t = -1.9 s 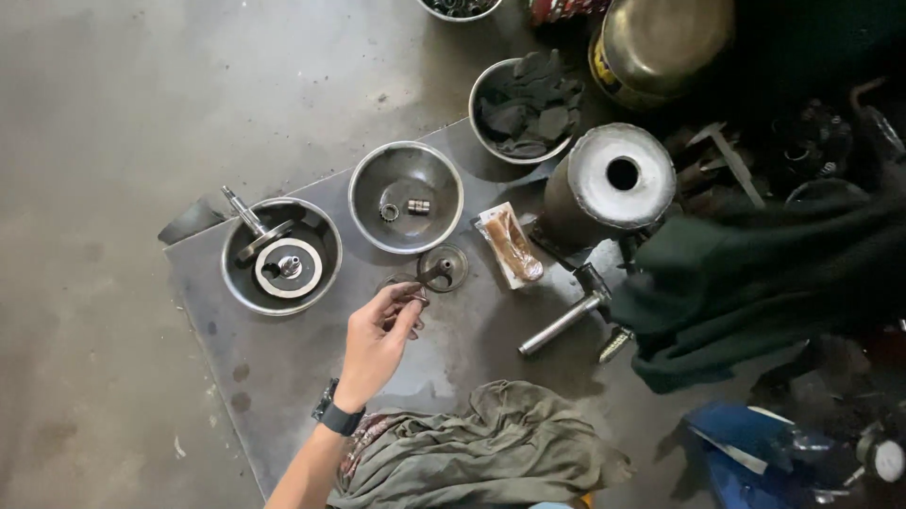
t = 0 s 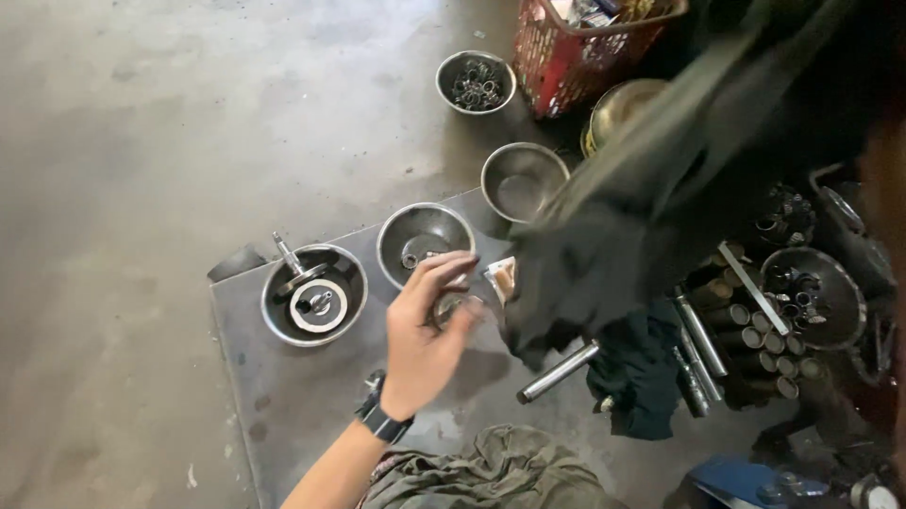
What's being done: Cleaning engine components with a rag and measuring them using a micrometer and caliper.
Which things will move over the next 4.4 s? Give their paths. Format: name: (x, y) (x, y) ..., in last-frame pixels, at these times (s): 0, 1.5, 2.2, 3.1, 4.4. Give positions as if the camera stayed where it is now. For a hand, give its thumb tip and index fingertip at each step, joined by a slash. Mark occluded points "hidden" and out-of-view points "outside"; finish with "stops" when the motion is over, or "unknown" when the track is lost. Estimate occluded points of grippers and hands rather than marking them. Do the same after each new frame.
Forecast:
dark grey rag: hidden (525, 337) (510, 370) (512, 357) (525, 325)
small ring-shaped needle bearing: (411, 260) (411, 260) (411, 260) (462, 230) (462, 317)
left hand: (475, 301)/(470, 261) (488, 334)/(477, 311) (483, 360)/(486, 362) (455, 342)/(461, 344) (447, 321)/(459, 330)

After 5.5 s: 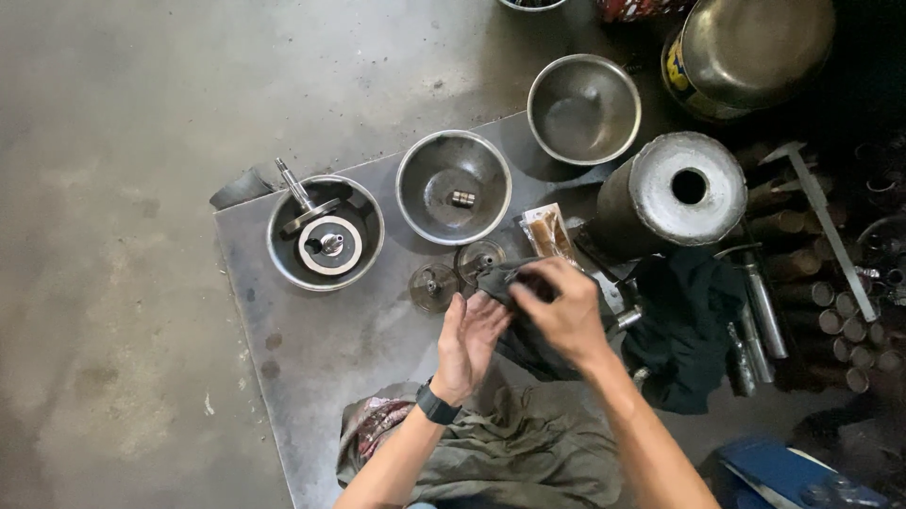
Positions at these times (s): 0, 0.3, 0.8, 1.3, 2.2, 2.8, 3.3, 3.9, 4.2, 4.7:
dark grey rag: (531, 328) (530, 330) (533, 318) (527, 327) (533, 324) (522, 323) (538, 298) (546, 312) (540, 315) (527, 318)
small ring-shaped needle bearing: hidden hidden (572, 273) (521, 288) (510, 291) (500, 285) (511, 290) (523, 205) (490, 193) (437, 173)
left hand: (457, 296)/(493, 291) (456, 300)/(496, 288) (450, 298)/(491, 285) (458, 299)/(493, 278) (475, 295)/(495, 272) (489, 297)/(488, 272) (498, 307)/(497, 283) (503, 328)/(505, 320) (503, 332)/(496, 324) (508, 327)/(505, 308)
right hand: (508, 296)/(516, 275) (511, 294)/(516, 274) (582, 271)/(564, 257) (528, 302)/(523, 277) (511, 307)/(514, 282) (514, 310)/(516, 272) (515, 305)/(512, 282) (509, 217)/(519, 193) (522, 251)/(526, 205) (572, 320)/(549, 294)

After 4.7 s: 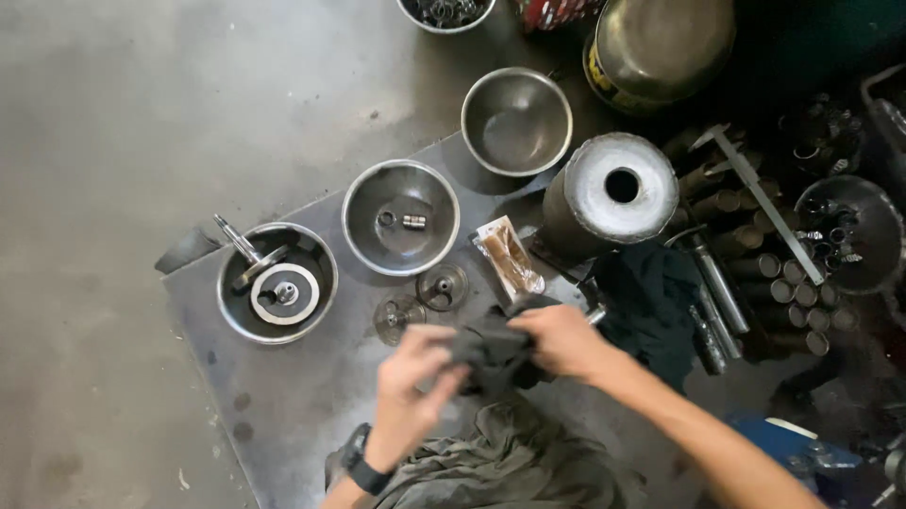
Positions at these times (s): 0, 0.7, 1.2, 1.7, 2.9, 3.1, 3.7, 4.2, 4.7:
dark grey rag: (498, 348) (578, 26) (512, 129) stops
dark green rag: (648, 311) (648, 311) (648, 311) (636, 323) (558, 418) (502, 389) (520, 365) (429, 371) (444, 339)
crankshaft half (steel disc with shaft): (399, 318) (399, 318) (399, 318) (399, 318) (399, 318) (399, 318) (387, 337) (437, 343) (379, 323)
left hand: (465, 375)/(458, 357) (439, 347)/(432, 314) (443, 349)/(439, 319) (487, 367)/(484, 338) (509, 373)/(524, 351) (488, 414)/(503, 400) (477, 415)/(487, 407) (400, 340)/(438, 321) (347, 338)/(365, 315)
right hand: (535, 348)/(510, 326) (646, 23)/outside (689, 145)/(725, 93) (684, 330)/(693, 322) (590, 413)/(581, 367) (542, 355)/(538, 329) (383, 335)/(395, 325) (443, 332)/(451, 323) (529, 323)/(512, 291)

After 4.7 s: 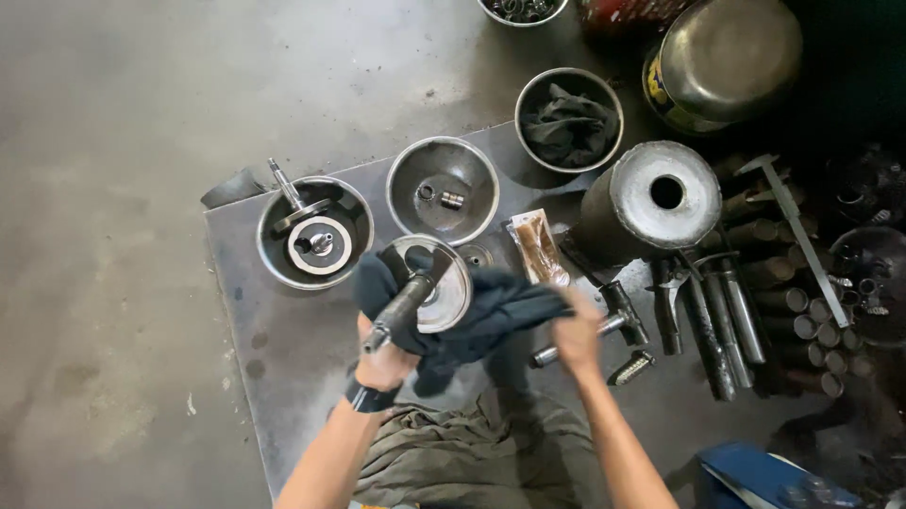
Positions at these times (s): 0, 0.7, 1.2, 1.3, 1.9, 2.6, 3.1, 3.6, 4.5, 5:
dark green rag: (474, 318) (485, 322) (471, 316) (476, 327) (484, 329) (464, 325) (464, 360) (532, 327) (462, 340) (452, 321)
crankshaft half (steel disc with shaft): (425, 286) (491, 323) (468, 305) (463, 308) (470, 310) (452, 290) (452, 302) (428, 297) (489, 347) (482, 299)
left hand: (395, 292)/(414, 275) (462, 332)/(471, 316) (456, 329)/(452, 314) (452, 327)/(454, 318) (449, 331)/(452, 327) (440, 324)/(442, 324) (434, 334)/(428, 318) (414, 321)/(406, 312) (474, 352)/(481, 302) (476, 326)/(471, 286)
right hand: (560, 318)/(549, 285) (496, 308)/(500, 268) (468, 310)/(468, 265) (482, 312)/(488, 283) (484, 310)/(475, 281) (476, 316)/(483, 295) (476, 337)/(485, 307) (653, 327)/(629, 314) (492, 356)/(482, 349) (494, 334)/(486, 313)

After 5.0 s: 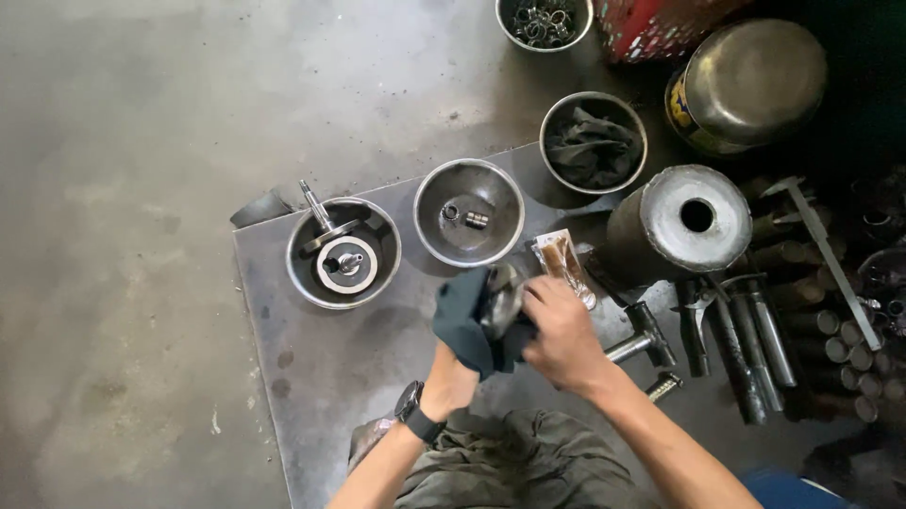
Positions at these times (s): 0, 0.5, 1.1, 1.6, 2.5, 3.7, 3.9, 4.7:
dark green rag: (471, 322) (479, 324) (486, 322) (508, 332) (553, 313) (484, 345) (485, 371) (497, 342)
crankshaft half (steel disc with shaft): (501, 300) (512, 326) (499, 299) (471, 322) (460, 326) (472, 329) (458, 309) (452, 324)
left hand: (495, 327)/(489, 288) (503, 328)/(508, 290) (497, 330)/(503, 284) (456, 325)/(450, 297) (448, 335)/(441, 322) (458, 340)/(461, 325) (451, 331)/(447, 313) (417, 325)/(427, 320)
right hand: (512, 336)/(503, 315) (530, 337)/(523, 319) (508, 354)/(492, 339) (554, 347)/(538, 334) (629, 296)/(600, 269) (503, 327)/(489, 328) (523, 364)/(511, 364) (518, 358)/(515, 325)

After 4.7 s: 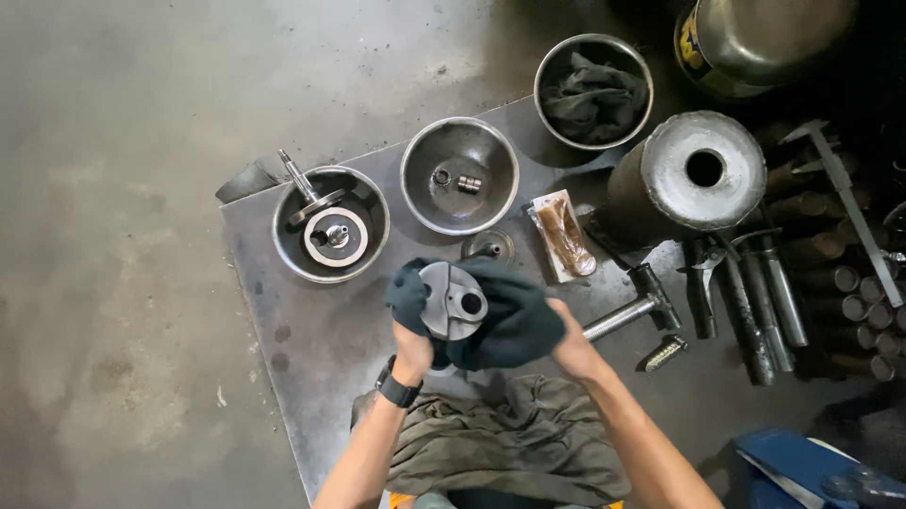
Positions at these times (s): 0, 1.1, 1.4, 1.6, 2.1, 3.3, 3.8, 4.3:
dark green rag: (498, 318) (481, 333) (488, 335) (487, 326) (531, 323) (484, 332) (464, 326) (494, 311)
crankshaft half (steel disc with shaft): (452, 300) (471, 340) (477, 314) (423, 300) (567, 268) (463, 185) stops
crankshaft half (steel disc with shaft): (488, 249) (488, 249) (488, 249) (488, 249) (488, 249) (488, 249) (508, 251) (424, 287)
left hand: (415, 302)/(426, 296) (466, 310)/(471, 317) (464, 336)/(448, 304) (378, 300)/(401, 284) (531, 328)/(533, 314) (417, 325)/(455, 312) (392, 305)/(423, 286) (403, 286)/(426, 277)
right hand: (520, 334)/(517, 300) (528, 389)/(497, 316) (541, 351)/(529, 322) (565, 392)/(558, 319) (589, 303)/(563, 263) (525, 265)/(518, 233) (514, 248)/(519, 240) (567, 305)/(573, 306)

